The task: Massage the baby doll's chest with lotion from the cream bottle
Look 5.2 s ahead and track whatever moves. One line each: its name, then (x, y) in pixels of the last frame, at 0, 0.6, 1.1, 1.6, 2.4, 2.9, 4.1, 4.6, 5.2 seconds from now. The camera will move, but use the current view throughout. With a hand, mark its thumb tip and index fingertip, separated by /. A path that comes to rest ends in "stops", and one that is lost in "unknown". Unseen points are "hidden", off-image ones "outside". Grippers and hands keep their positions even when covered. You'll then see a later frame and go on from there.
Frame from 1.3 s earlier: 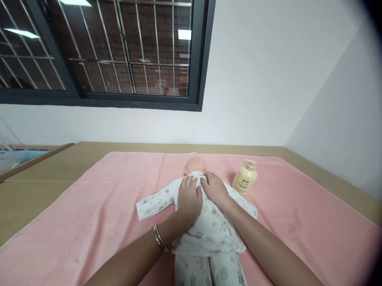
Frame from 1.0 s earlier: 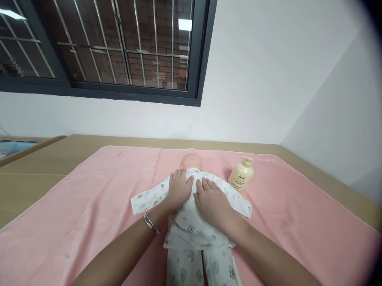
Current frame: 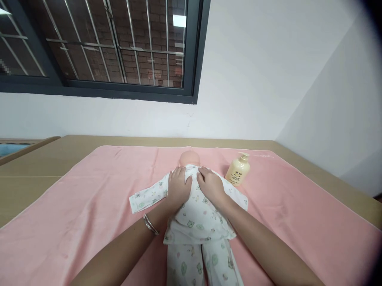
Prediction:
right hand: (199, 175)/(196, 174) (198, 175)/(196, 167) (194, 181)/(193, 173) (194, 176)/(196, 168) (196, 175)/(197, 168) (195, 177)/(196, 169) (198, 173)/(199, 170) stops

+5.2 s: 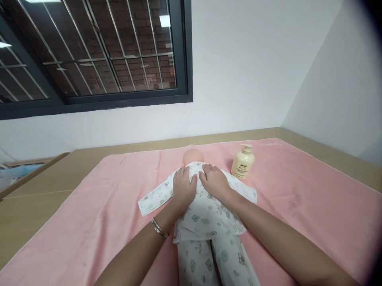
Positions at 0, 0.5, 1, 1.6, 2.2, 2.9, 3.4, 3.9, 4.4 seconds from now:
left hand: (194, 175)/(191, 168) (195, 176)/(191, 174) (192, 175)/(191, 168) (186, 176)/(183, 166) (186, 175)/(183, 165) (242, 171)/(237, 162) (229, 135)/(236, 138) (207, 160)/(218, 156) (194, 169)/(213, 159)
right hand: (201, 171)/(202, 165) (201, 175)/(201, 166) (200, 174)/(201, 164) (195, 181)/(191, 170) (194, 182)/(191, 171) (279, 137)/(275, 126) (250, 152)/(245, 153) unknown

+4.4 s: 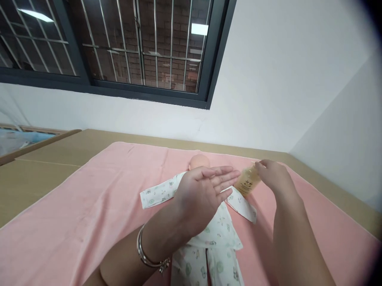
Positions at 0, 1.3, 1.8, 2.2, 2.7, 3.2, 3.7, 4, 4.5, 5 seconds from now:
right hand: (260, 164)/(257, 167) (237, 219)/(254, 168) outside/(211, 198) (232, 230)/(235, 176) (206, 185)/(205, 168) (204, 186)/(206, 174) (204, 185)/(206, 173) (202, 188)/(201, 174) (206, 183)/(209, 172) (200, 193)/(205, 178)

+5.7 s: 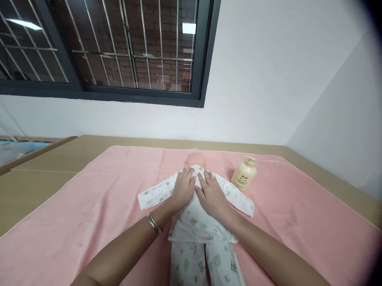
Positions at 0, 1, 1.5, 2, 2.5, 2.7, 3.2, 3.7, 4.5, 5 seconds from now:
right hand: (197, 186)/(199, 173) (200, 180)/(202, 169) (202, 183)/(200, 174) (203, 177)/(203, 168) (203, 181)/(204, 172) (200, 188)/(200, 177) (201, 183)/(201, 171) (202, 179)/(202, 169) (198, 188)/(196, 176) (200, 182)/(200, 171)

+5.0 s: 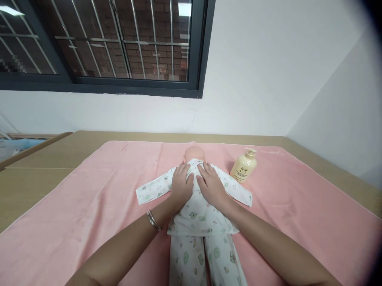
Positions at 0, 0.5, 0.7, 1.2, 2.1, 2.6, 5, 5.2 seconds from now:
left hand: (191, 173)/(191, 165) (189, 174)/(189, 166) (189, 175)/(187, 164) (187, 173)/(187, 164) (190, 174)/(190, 165) (238, 169)/(241, 167) (211, 184)/(239, 183) (182, 161)/(208, 159)
right hand: (198, 175)/(198, 165) (198, 183)/(200, 171) (198, 181)/(199, 171) (194, 183)/(193, 170) (196, 189)/(192, 173) (252, 157)/(253, 142) (219, 206)/(228, 173) (191, 241)/(193, 207)

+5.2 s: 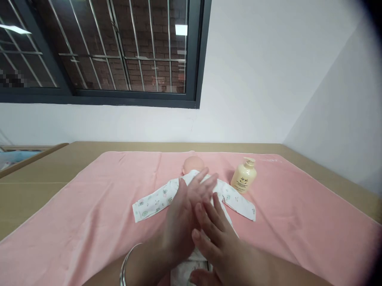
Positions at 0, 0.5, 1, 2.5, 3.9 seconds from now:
left hand: (183, 176)/(209, 172) (194, 184)/(193, 174) (186, 184)/(189, 176) (194, 187)/(196, 180) (198, 192)/(196, 182)
right hand: (195, 267)/(196, 228) (202, 182)/(201, 172) (195, 198)/(185, 186) (203, 184)/(202, 174) (203, 180)/(203, 171)

